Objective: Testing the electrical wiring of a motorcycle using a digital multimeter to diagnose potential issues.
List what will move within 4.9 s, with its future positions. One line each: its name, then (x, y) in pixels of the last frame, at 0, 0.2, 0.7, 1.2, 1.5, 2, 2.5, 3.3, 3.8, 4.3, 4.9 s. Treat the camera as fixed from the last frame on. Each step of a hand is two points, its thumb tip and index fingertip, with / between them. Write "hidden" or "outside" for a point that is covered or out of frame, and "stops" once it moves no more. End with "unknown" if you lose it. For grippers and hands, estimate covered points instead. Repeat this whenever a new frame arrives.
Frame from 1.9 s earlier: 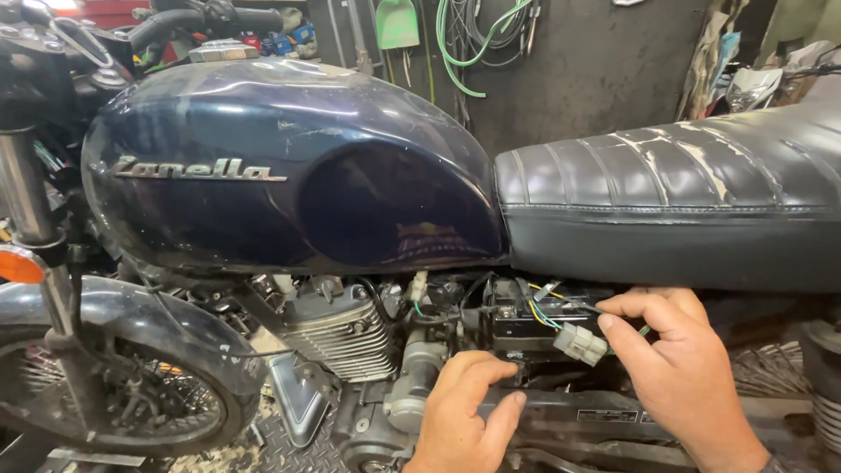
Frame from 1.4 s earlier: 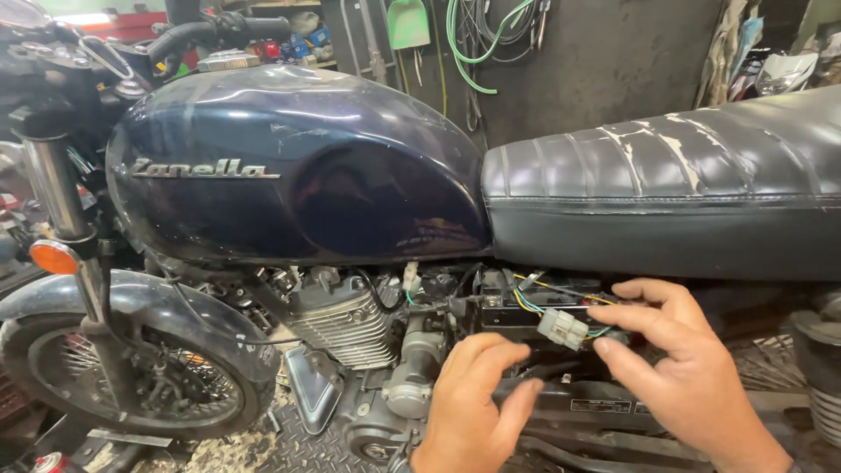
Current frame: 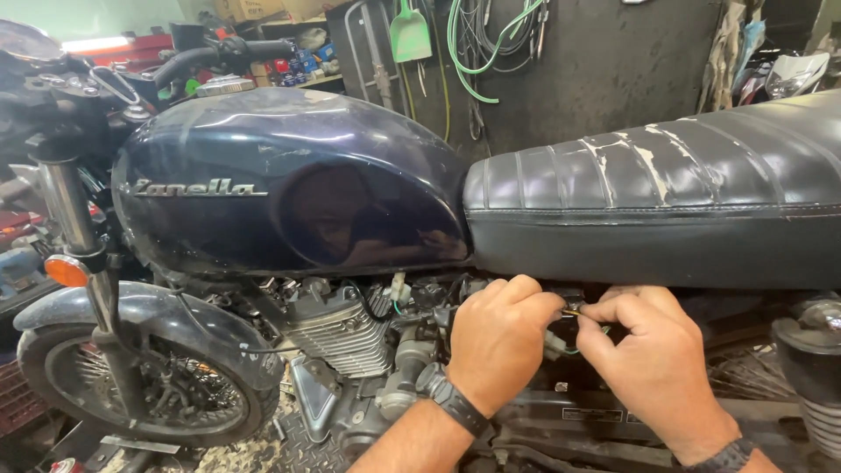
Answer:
left hand: (545, 309)/(554, 311) (539, 313)/(561, 313) (544, 322)/(541, 330) (539, 324)/(540, 324) (538, 323)/(538, 322) (536, 313)/(544, 313) (513, 312)/(541, 308) (543, 299)/(548, 300) (512, 292)/(513, 316) (503, 289)/(500, 315) (523, 290)/(536, 301)
right hand: (593, 321)/(586, 317) (587, 330)/(578, 324) (580, 335)/(569, 324) (586, 328)/(576, 327) (587, 328)/(577, 327) (585, 325)/(575, 326) (584, 326)/(575, 331) (586, 327)/(576, 327) (584, 325)/(579, 337) (584, 324)/(578, 337) (584, 327)/(572, 324)

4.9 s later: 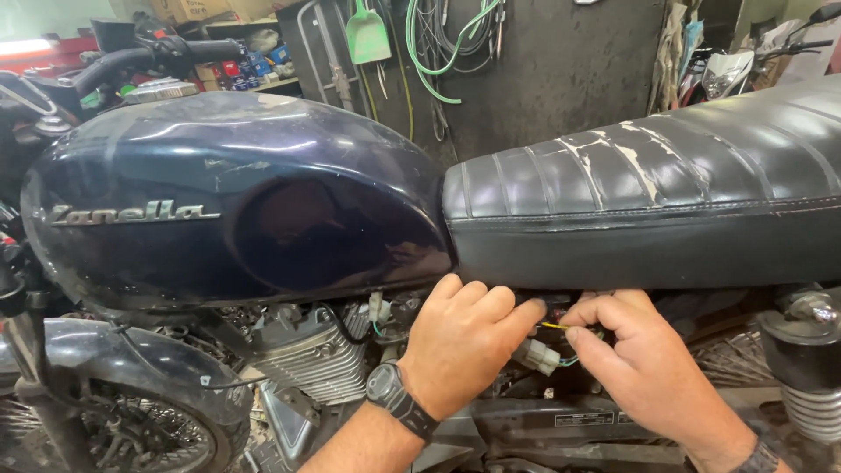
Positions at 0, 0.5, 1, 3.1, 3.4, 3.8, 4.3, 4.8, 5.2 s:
thin yellow wire: (553, 326) (546, 326) (556, 326) (573, 323) (573, 323) (567, 331) (576, 334) stops
left hand: (515, 302)/(529, 313) (492, 304)/(496, 331) (484, 303)/(503, 321) outside (494, 459)/(486, 453) (530, 338)/(537, 301) (552, 334)/(556, 298) stops
right hand: (577, 335)/(563, 332) (566, 332)/(563, 345) (580, 333)/(573, 337) outside (591, 428)/(597, 420) (586, 344)/(577, 335) (595, 347)/(582, 329) (589, 340)/(581, 332) (591, 337)/(584, 332)

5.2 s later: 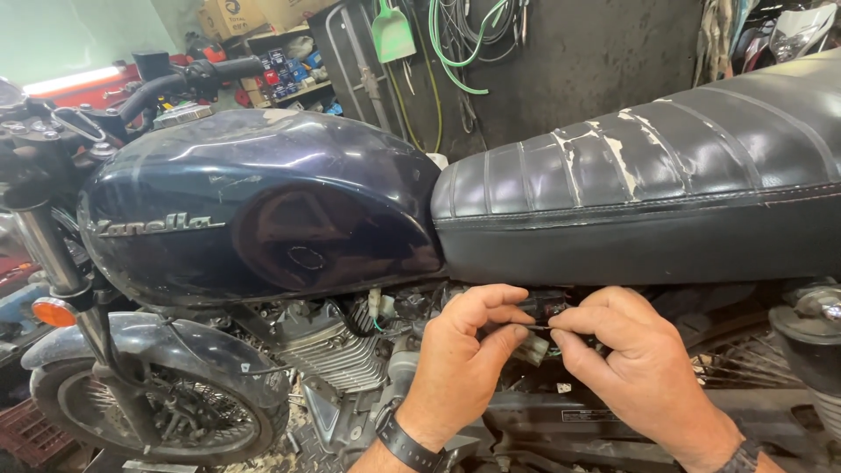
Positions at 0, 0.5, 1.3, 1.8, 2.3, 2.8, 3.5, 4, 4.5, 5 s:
thin yellow wire: (541, 328) (541, 328) (562, 332) (561, 337) (565, 336) (569, 338) (582, 332) stops
left hand: (520, 329)/(525, 295) (522, 329)/(525, 293) (527, 335)/(540, 305) (538, 330)/(560, 303) (537, 328)/(569, 308) (543, 328)/(578, 298) (552, 327)/(593, 288) (548, 323)/(542, 352) (545, 327)/(554, 351) (542, 329)/(551, 348)
right hand: (561, 333)/(553, 328) (560, 335)/(552, 331) (570, 341)/(567, 327) (582, 344)/(570, 336) (580, 347)/(572, 340) (579, 345)/(574, 340) (597, 339)/(593, 338) (599, 342)/(593, 340) (599, 343)/(599, 346) (604, 346)/(593, 336)

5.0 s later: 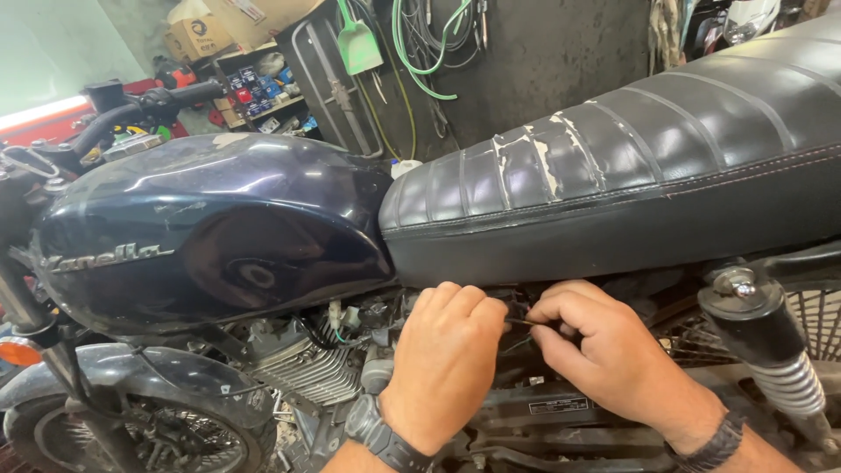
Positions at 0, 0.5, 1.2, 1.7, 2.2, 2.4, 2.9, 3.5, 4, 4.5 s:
thin yellow wire: (520, 322) (521, 323) (523, 324) (524, 322) (527, 323) (528, 323) (531, 324) (517, 323) (502, 325) (500, 322)
left hand: (480, 323)/(487, 340) (500, 324)/(502, 346) (489, 322)/(493, 343) (490, 327)/(494, 343) (504, 324)/(505, 344) (510, 320)/(508, 340) (496, 326)/(498, 346) (498, 329)/(500, 305) (491, 333)/(492, 323) (485, 322)/(485, 329)
right hand: (541, 334)/(531, 326) (537, 329)/(540, 337) (537, 331)/(535, 335) (543, 337)/(533, 327) (537, 328)/(547, 337) (535, 328)/(544, 336) (543, 326)/(546, 337) (544, 332)/(540, 336) (517, 335)/(509, 323) (517, 332)/(513, 326)

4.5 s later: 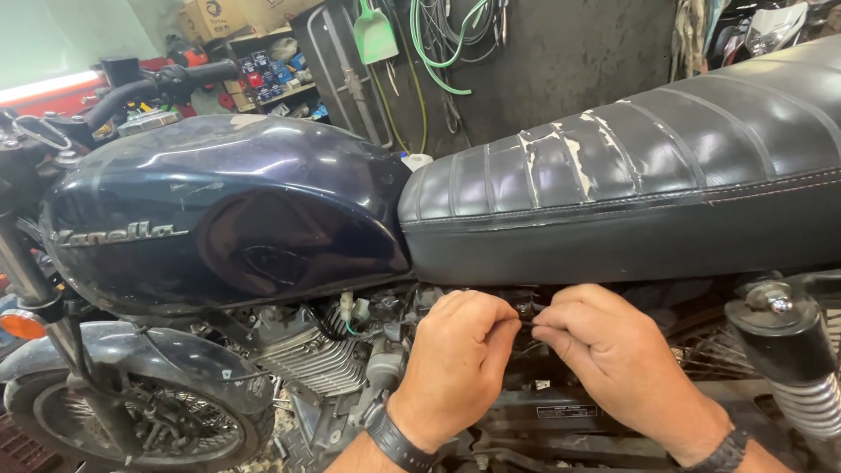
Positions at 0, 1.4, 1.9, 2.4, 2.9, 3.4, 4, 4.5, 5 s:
thin yellow wire: (527, 323) hidden hidden (472, 305) stops
left hand: (513, 323)/(512, 329) outside unknown
right hand: (543, 335)/(539, 328) outside outside outside outside outside outside outside outside

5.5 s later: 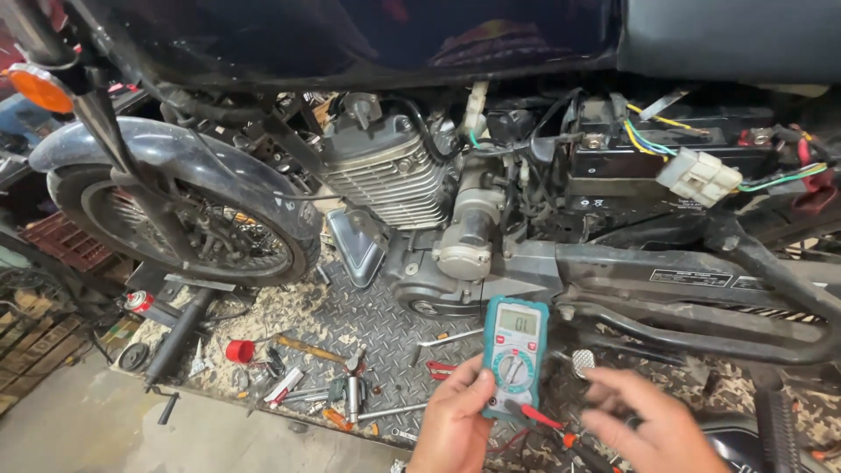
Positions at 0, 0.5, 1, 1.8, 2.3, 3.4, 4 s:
teal digital multimeter: (514, 357) (515, 325) (526, 325) (558, 335) stops
left hand: (492, 373)/(504, 352) (498, 345)/(498, 320) (495, 349)/(492, 317) (524, 352)/(518, 315) (437, 464)/(432, 449) unknown
right hand: (590, 420)/(582, 372) (536, 387)/(541, 325) (533, 389)/(540, 322) (573, 428)/(590, 402) outside unknown

